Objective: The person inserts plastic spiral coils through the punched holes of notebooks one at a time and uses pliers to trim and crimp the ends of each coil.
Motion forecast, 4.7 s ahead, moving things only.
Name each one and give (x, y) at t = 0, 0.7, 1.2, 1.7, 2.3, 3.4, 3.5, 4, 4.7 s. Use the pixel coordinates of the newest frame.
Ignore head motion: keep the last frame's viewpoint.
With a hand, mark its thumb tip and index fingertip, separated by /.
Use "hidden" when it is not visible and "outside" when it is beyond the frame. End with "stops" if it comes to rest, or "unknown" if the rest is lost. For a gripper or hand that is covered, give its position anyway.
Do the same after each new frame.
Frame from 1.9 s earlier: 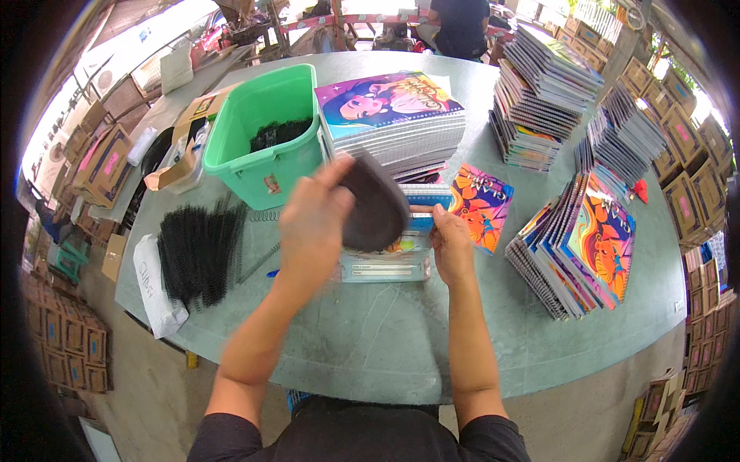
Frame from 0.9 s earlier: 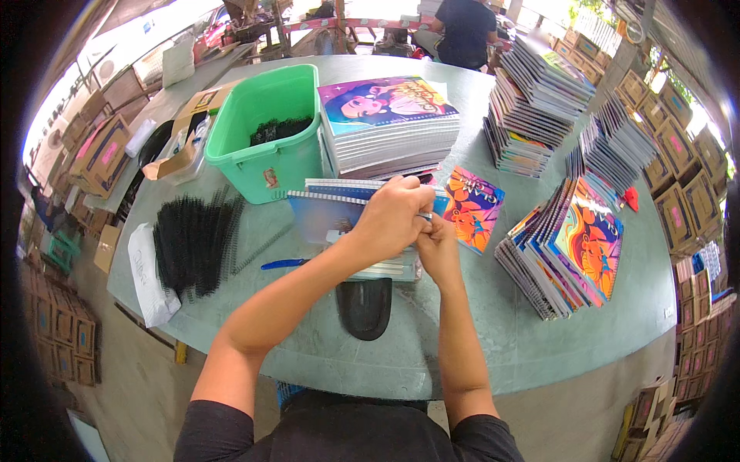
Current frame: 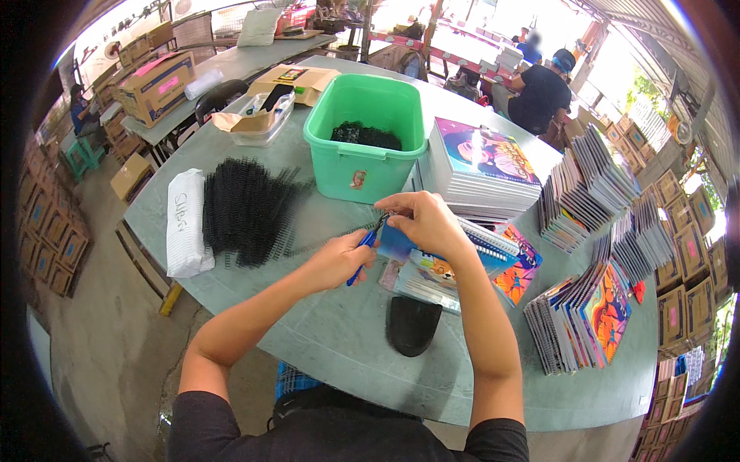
blue-handled pliers: (365, 245) (370, 236) (344, 279) stops
blue and orange notebook: (445, 252) (452, 248) (457, 242) (618, 228) (604, 311) stops
blue and orange notebook: (486, 240) (486, 240) (486, 240) (486, 240) (486, 240) (453, 247) (455, 243) (451, 245) (453, 249)
black spiral coil: (434, 233) (443, 238) (456, 229) (647, 206) hidden hidden hidden hidden hidden
black spiral coil: (324, 241) (324, 241) (324, 241) (324, 241) (345, 233) (358, 213) (363, 232) (356, 224) (366, 214)
left hand: (370, 254)/(376, 252) (377, 249)/(368, 240) (342, 294)/(339, 267) (323, 244)/(318, 225) (312, 252)/(308, 240) (355, 220)/(356, 214) (382, 230)/(380, 221) (389, 221)/(382, 216) (418, 318)/(411, 298)
right hand: (395, 223)/(387, 207) (396, 211)/(397, 194) (422, 253)/(428, 216) (628, 224)/(644, 199) (595, 273)/(598, 263) (384, 237)/(403, 231) (386, 230)/(405, 227) (395, 233)/(400, 225) (389, 232)/(390, 212)

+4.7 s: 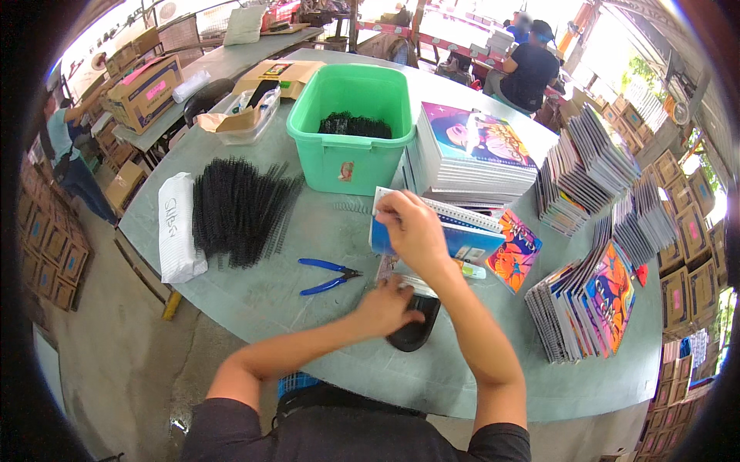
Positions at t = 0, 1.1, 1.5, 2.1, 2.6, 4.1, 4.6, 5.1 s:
black rubber sole pad: (413, 325) (405, 235) (427, 217) (451, 233) (471, 265) (410, 325) stops
blue-handled pliers: (332, 275) (332, 275) (332, 275) (332, 275) (332, 275) (342, 277) (357, 243) (358, 255)
blue and orange notebook: (445, 241) (448, 242) (459, 246) (474, 253) (455, 245) (435, 241) (439, 247) (448, 245)
black spiral coil: (353, 208) (376, 197) (390, 194) (413, 214) (451, 226) (433, 228) (432, 226) (441, 231)
left hand: (417, 310)/(409, 290) (383, 226)/(404, 201) (404, 203)/(411, 176) (434, 237)/(446, 211) (461, 249)/(475, 225) (332, 285)/(344, 260) (365, 248)/(366, 248) (374, 242)/(380, 254)
right hand: (381, 224)/(381, 204) (465, 254)/(465, 244) (477, 246)/(476, 239) (480, 248)/(473, 243) (509, 241)/(475, 235) (470, 253)/(470, 239) (385, 221)/(364, 202) (385, 216)/(387, 205)

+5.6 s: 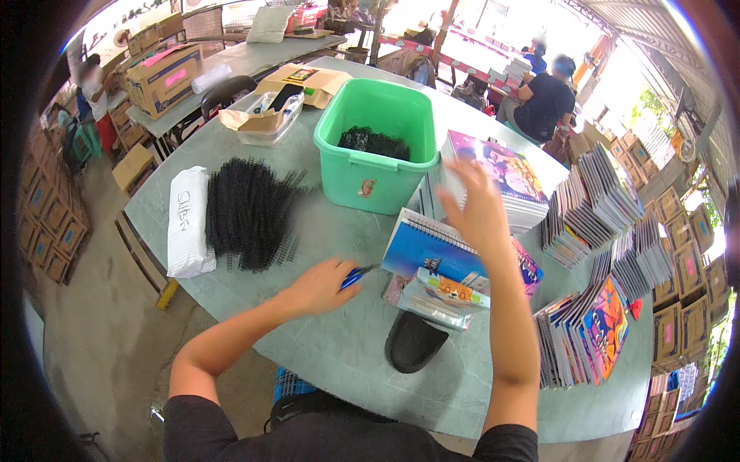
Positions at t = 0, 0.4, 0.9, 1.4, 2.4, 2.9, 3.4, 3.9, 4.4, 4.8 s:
blue-handled pliers: (354, 276) (341, 302) stops
blue and orange notebook: (437, 254) (460, 266) (652, 277) (601, 329) (608, 326) stops
blue and orange notebook: (481, 252) (481, 252) (481, 252) (481, 252) (450, 266) (442, 261) (455, 259) (462, 266) (459, 271) (455, 269)
black spiral coil: hidden hidden hidden hidden (289, 215) (372, 198) (353, 199) (380, 245) (375, 231) (368, 241)
left hand: (359, 291)/(354, 270) (324, 266)/(315, 244) (292, 249)/(285, 235) (281, 240)/(276, 229) (289, 206)/(280, 200) (401, 203)/(391, 185) (364, 213)/(371, 190) (399, 245)/(394, 236) (405, 231)/(393, 220) (391, 252)/(382, 235)
right hand: (440, 194)/(447, 160) (469, 280)/(471, 251) (666, 316)/(671, 307) (611, 362)/(609, 356) (501, 257)/(498, 257) (501, 251)/(495, 256) (418, 238)/(426, 224) (397, 245)/(412, 238) (409, 243)/(409, 230) (412, 249)/(409, 241)

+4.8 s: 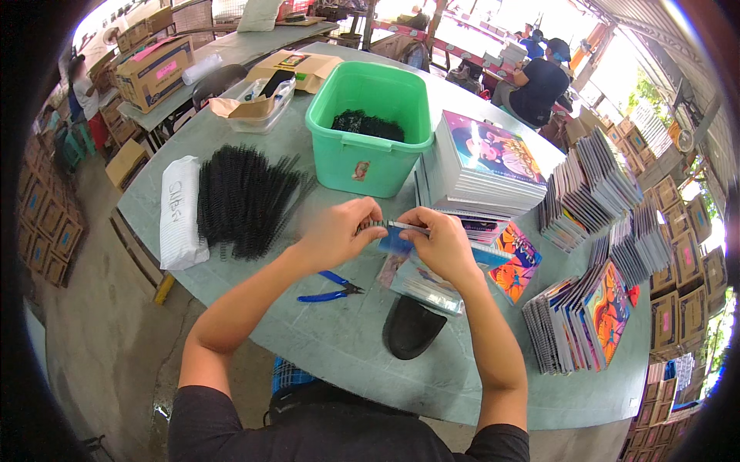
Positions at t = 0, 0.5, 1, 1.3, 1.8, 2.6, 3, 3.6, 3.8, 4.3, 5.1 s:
black rubber sole pad: (413, 327) (413, 327) (413, 327) (413, 327) (413, 327) (393, 252) (406, 237) (431, 239) (441, 207) (469, 224) (494, 259)
blue and orange notebook: (451, 251) (450, 254) (453, 247) (453, 247) (453, 246) (432, 239) (431, 248) (445, 253) (442, 251) (439, 252) (415, 247)
black spiral coil: (361, 224) (372, 235) (357, 208) (369, 210) (353, 204) (358, 195) (368, 204) (379, 199) (397, 203) (419, 214) (426, 223)
left hand: (384, 234)/(375, 217) (385, 229)/(375, 247) (385, 219)/(381, 203) (389, 223)/(382, 204) (392, 212)/(385, 213) (373, 249)/(390, 224) (373, 227)/(390, 201) (413, 237)/(428, 215) (427, 227)/(439, 204) (439, 211)/(448, 181) (472, 244)/(484, 223)
right hand: (407, 232)/(403, 223) (403, 236)/(398, 229) (403, 221)/(407, 207) (402, 224)/(405, 213) (404, 222)/(404, 211) (442, 232)/(444, 226) (443, 237)/(439, 225) (482, 263)/(484, 253) (485, 257)/(486, 251) (476, 254)/(476, 246) (502, 254)/(474, 252)

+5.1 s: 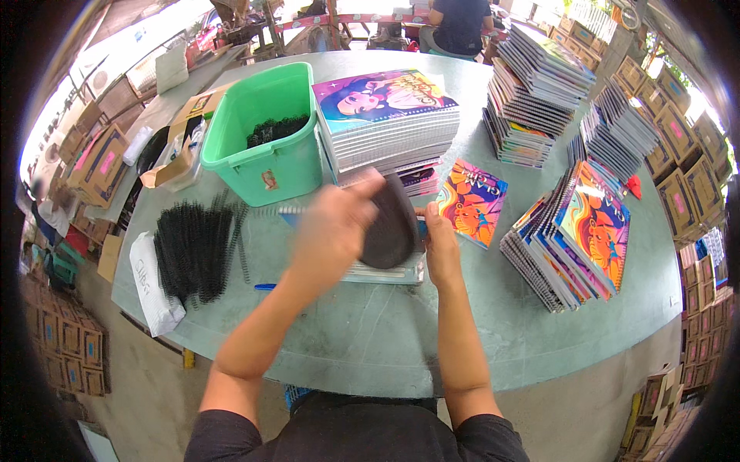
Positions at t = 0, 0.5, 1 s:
black rubber sole pad: (387, 222) (377, 328) (377, 328)
blue and orange notebook: (358, 229) (341, 223) (338, 223)
black spiral coil: (312, 211) (340, 207) (341, 208)
left hand: (374, 211)/(380, 182) (410, 226)/(419, 208) (414, 227)/(416, 215)
right hand: (429, 205)/(403, 213) (407, 227)/(401, 218) (410, 232)/(410, 240)

